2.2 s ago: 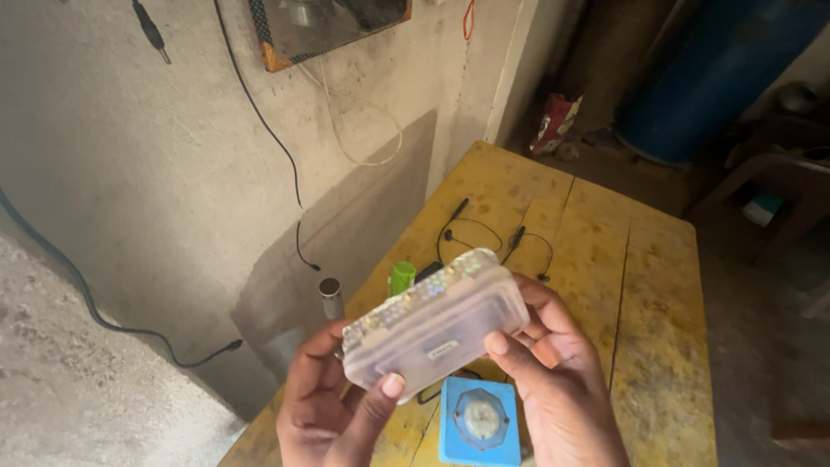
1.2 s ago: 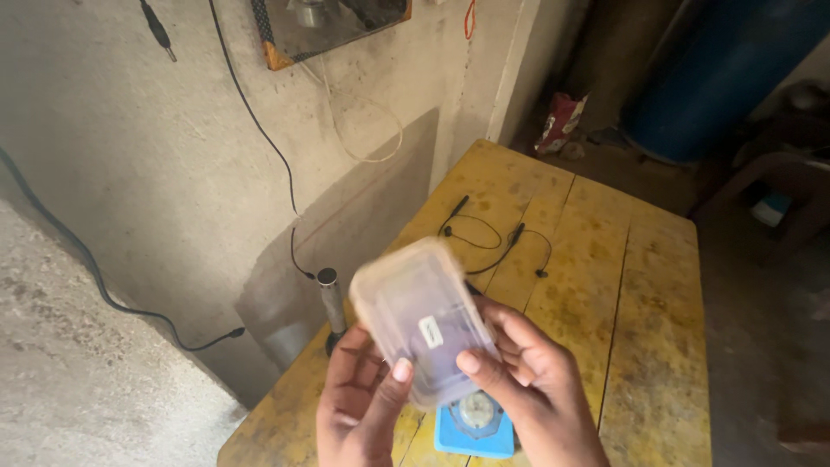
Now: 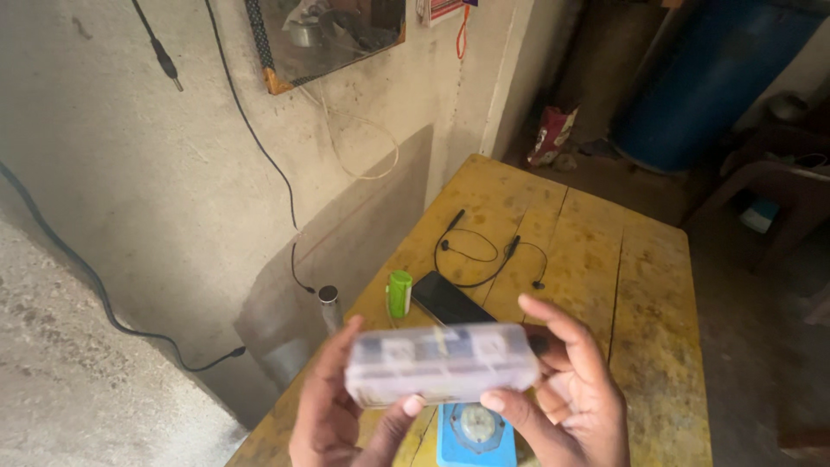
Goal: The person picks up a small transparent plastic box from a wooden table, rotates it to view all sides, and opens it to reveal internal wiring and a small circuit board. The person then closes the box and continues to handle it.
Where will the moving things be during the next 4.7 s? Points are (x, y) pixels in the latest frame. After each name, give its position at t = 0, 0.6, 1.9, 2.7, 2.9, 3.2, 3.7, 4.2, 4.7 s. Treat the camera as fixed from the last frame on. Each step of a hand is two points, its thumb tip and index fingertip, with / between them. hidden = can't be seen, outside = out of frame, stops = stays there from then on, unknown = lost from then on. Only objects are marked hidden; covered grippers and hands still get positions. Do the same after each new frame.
small transparent plastic box with knob and wiring: (441, 365) (444, 346) (412, 377) (408, 358) (399, 365) (395, 354) (409, 307) (412, 300) (427, 306)
left hand: (419, 401)/(359, 327) (427, 399)/(395, 342) (436, 414)/(408, 351) (382, 388)/(331, 321) (342, 378)/(359, 335) (307, 362)/(368, 327) (349, 314)/(354, 265) (432, 385)/(369, 218) (475, 382)/(407, 241)
right hand: (485, 389)/(521, 294) (450, 387)/(479, 310) (434, 399)/(448, 317) (442, 384)/(484, 286) (418, 392)/(453, 300) (403, 388)/(438, 289) (457, 315)/(477, 248) (483, 321)/(449, 299) (471, 370)/(429, 321)

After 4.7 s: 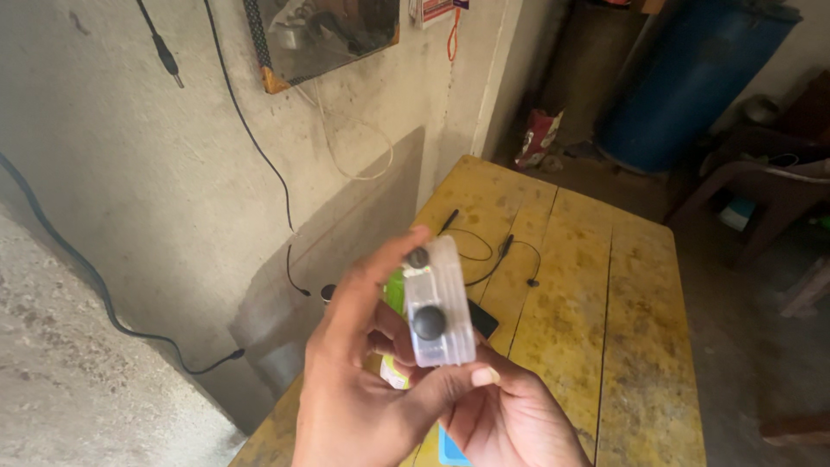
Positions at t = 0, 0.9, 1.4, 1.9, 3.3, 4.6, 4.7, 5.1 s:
small transparent plastic box with knob and wiring: (438, 305) (450, 295) (445, 299) (424, 299) (467, 265) (412, 304) (416, 293) (407, 330)
left hand: (491, 377)/(422, 240) (407, 300)/(379, 241) (434, 321)/(385, 239) (361, 299)/(394, 254) (486, 330)/(375, 230) (369, 352)/(345, 273) (370, 332)/(356, 266) (355, 327)/(320, 256)
right hand: (482, 367)/(437, 320) (517, 325)/(499, 284) (528, 324)/(490, 299) (482, 356)/(485, 291) (532, 344)/(518, 255) (458, 356)/(487, 251) (460, 350)/(494, 259) (461, 361)/(481, 308)

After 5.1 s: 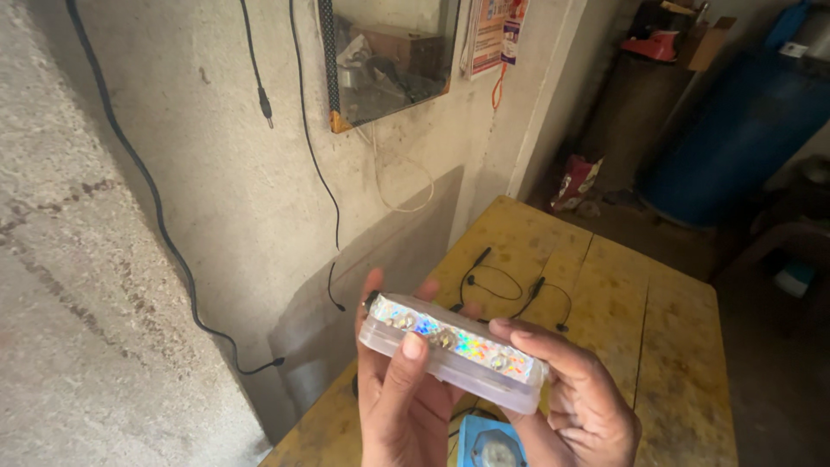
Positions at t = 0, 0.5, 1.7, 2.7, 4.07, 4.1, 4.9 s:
small transparent plastic box with knob and wiring: (451, 352) (446, 361) (446, 353) (446, 327) (410, 321) (411, 322) (480, 366)
left hand: (412, 342)/(377, 278) (407, 345)/(387, 269) (414, 336)/(390, 263) (423, 348)/(375, 274) (470, 348)/(346, 294) (472, 350)/(347, 294) (453, 404)/(431, 294)
right hand: (498, 386)/(520, 338) (531, 434)/(512, 361) (538, 406)/(513, 365) (528, 328)/(521, 303) (420, 340)/(422, 319) (420, 335)/(425, 318) (462, 173)/(447, 171)

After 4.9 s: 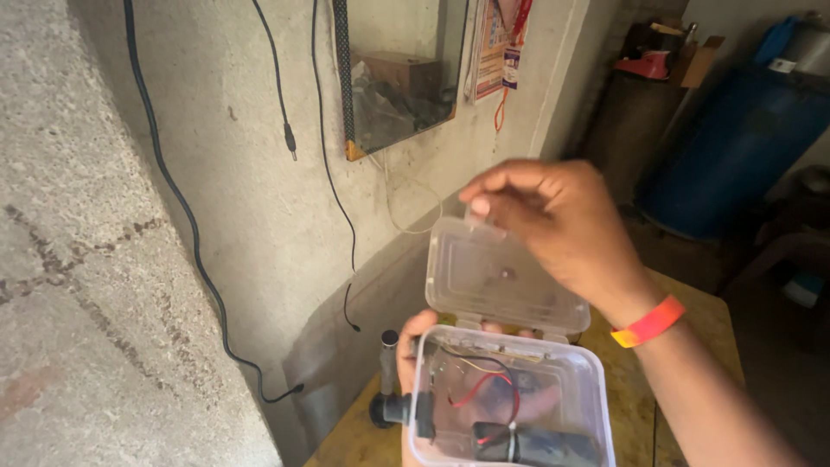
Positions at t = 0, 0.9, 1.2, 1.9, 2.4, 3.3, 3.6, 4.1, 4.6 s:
small transparent plastic box with knob and wiring: (508, 389) (513, 375) (496, 350) (426, 340) (439, 346) (447, 370) (450, 372) stops
left hand: (484, 428)/(453, 317) (453, 362)/(464, 307) (521, 423)/(426, 285) (452, 406)/(355, 288) (471, 414)/(365, 286) (483, 438)/(385, 313) (483, 437)/(388, 318) (485, 439)/(394, 320) (486, 437)/(391, 314)
right hand: (481, 201)/(467, 200) (485, 284)/(462, 260) (489, 280)/(451, 258) (495, 305)/(448, 272) (480, 328)/(459, 305) (493, 353)/(461, 348) (503, 350)/(463, 349) (506, 349)/(467, 340) (507, 349)/(465, 342)

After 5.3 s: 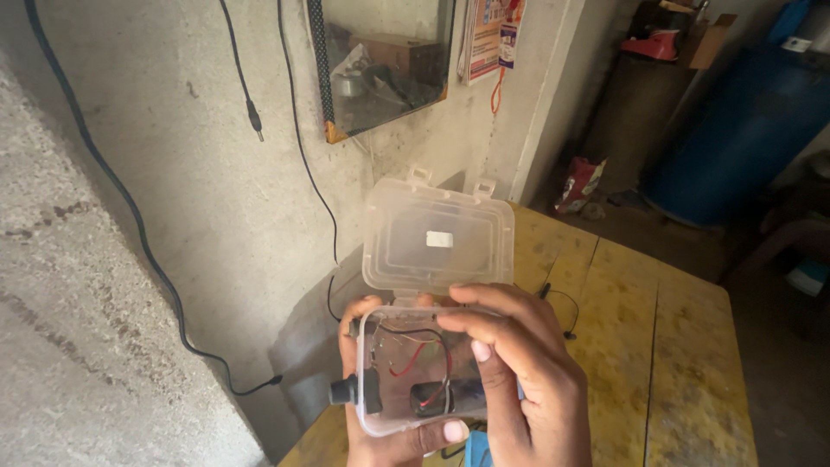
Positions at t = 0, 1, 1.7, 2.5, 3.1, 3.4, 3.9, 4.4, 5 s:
small transparent plastic box with knob and wiring: (434, 361) (431, 354) (434, 350) (436, 356) (433, 355) (430, 358) (413, 354) (424, 357) (437, 351)
left hand: (461, 425)/(376, 297) (449, 416)/(377, 296) (446, 409)/(382, 290) (458, 406)/(381, 300) (364, 315)/(398, 299) (357, 309)/(409, 299) (420, 411)/(359, 310) (357, 299)/(414, 292) (373, 317)/(406, 297)
right hand: (481, 331)/(448, 323) (458, 355)/(438, 369) (448, 362)/(415, 356) (441, 374)/(413, 360) (434, 367)/(404, 355) (431, 378)/(399, 357) (432, 350)/(409, 327) (427, 347)/(397, 337) (437, 341)/(423, 318)

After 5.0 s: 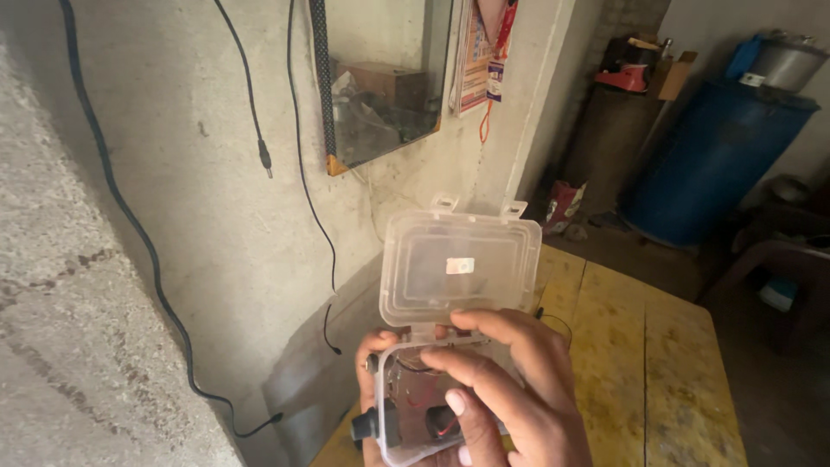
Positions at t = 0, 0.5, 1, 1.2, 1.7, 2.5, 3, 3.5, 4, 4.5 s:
small transparent plastic box with knob and wiring: (450, 392) (430, 375) (377, 393) (366, 399) (262, 453) outside (294, 461) (323, 438) (347, 411) (350, 418)
left hand: (381, 356)/(413, 333) (445, 451)/(372, 320) (400, 466)/(324, 325) outside/(308, 328) outside/(174, 373) outside/(179, 395) outside/(201, 378) outside/(242, 357) outside/(275, 332) outside/(280, 341)
right hand: (455, 386)/(438, 361) (436, 380)/(422, 340) (390, 410)/(381, 347) (388, 426)/(379, 361) (326, 452)/(304, 391) (367, 439)/(328, 396) (381, 413)/(351, 364) (414, 411)/(388, 404) (435, 432)/(396, 444) (430, 429)/(412, 443)

